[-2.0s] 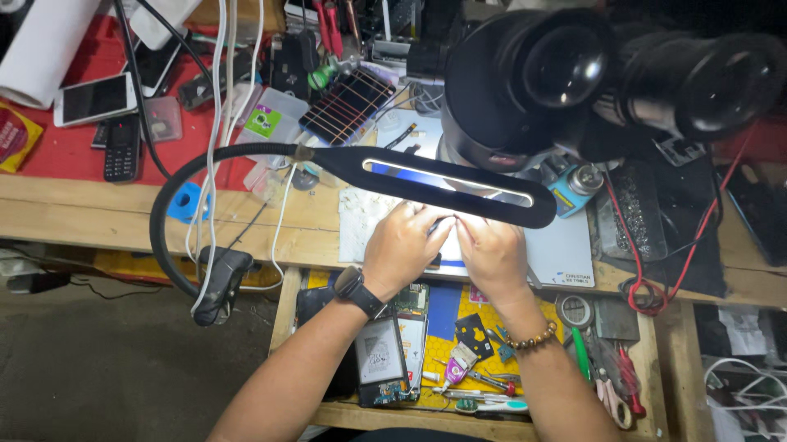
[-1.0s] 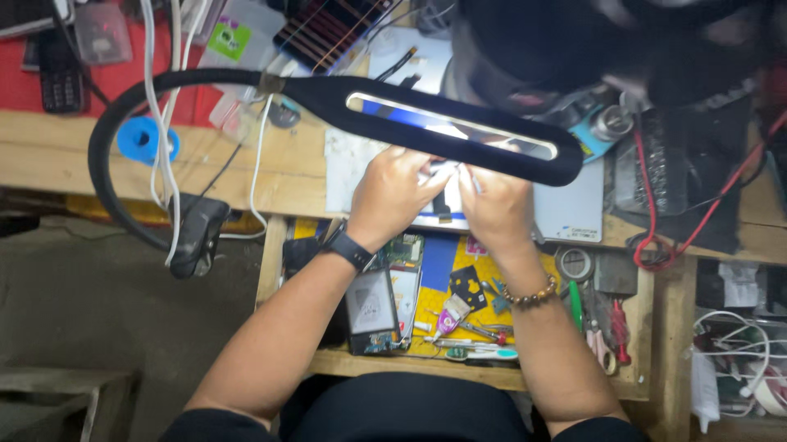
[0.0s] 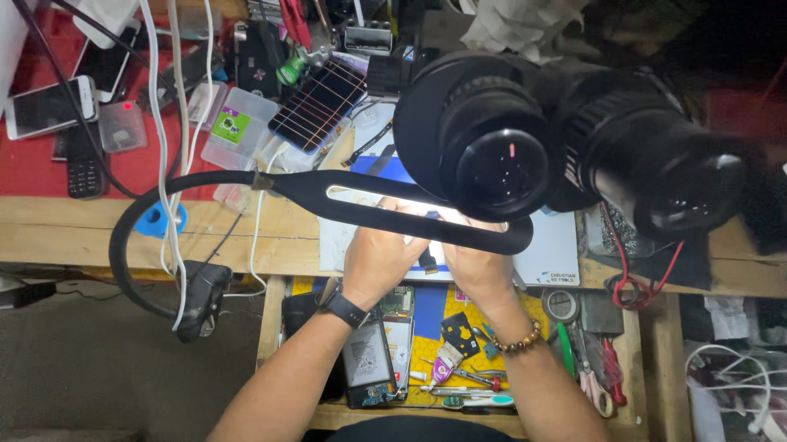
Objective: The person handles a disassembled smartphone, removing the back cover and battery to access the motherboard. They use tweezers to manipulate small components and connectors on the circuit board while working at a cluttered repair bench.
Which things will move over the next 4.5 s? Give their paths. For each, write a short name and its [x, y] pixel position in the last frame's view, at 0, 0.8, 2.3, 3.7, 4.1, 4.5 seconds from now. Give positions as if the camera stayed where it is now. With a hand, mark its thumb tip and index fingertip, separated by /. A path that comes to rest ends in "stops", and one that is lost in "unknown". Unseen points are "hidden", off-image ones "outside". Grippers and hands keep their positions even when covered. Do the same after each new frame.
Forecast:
right hand: [439, 223]/[441, 209] [439, 228]/[446, 215] [464, 227]/[468, 210] stops

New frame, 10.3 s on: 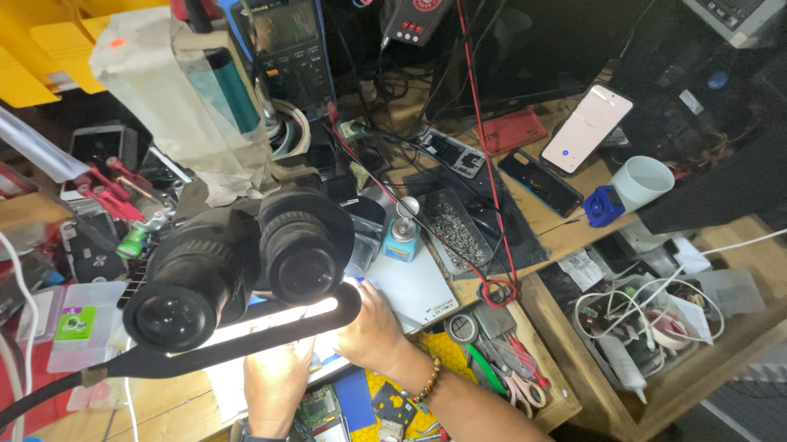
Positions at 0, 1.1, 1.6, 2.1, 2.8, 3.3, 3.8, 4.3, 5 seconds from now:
thin metal tweezers: hidden [357, 283] [355, 282] [356, 283] hidden hidden hidden [347, 310] [366, 308]
left hand: [312, 332]/[301, 325] [292, 334]/[289, 330] [283, 333]/[287, 323] [290, 330]/[290, 323] [285, 327]/[289, 315] [285, 331]/[284, 322] [269, 332]/[267, 312] [248, 441]/[240, 419] outside
right hand: [331, 321]/[325, 302] [326, 325]/[323, 312] [325, 327]/[323, 316] [328, 327]/[323, 315] [325, 324]/[318, 303] [305, 328]/[302, 310] [306, 330]/[304, 314] [314, 328]/[310, 319] [410, 390]/[399, 375]

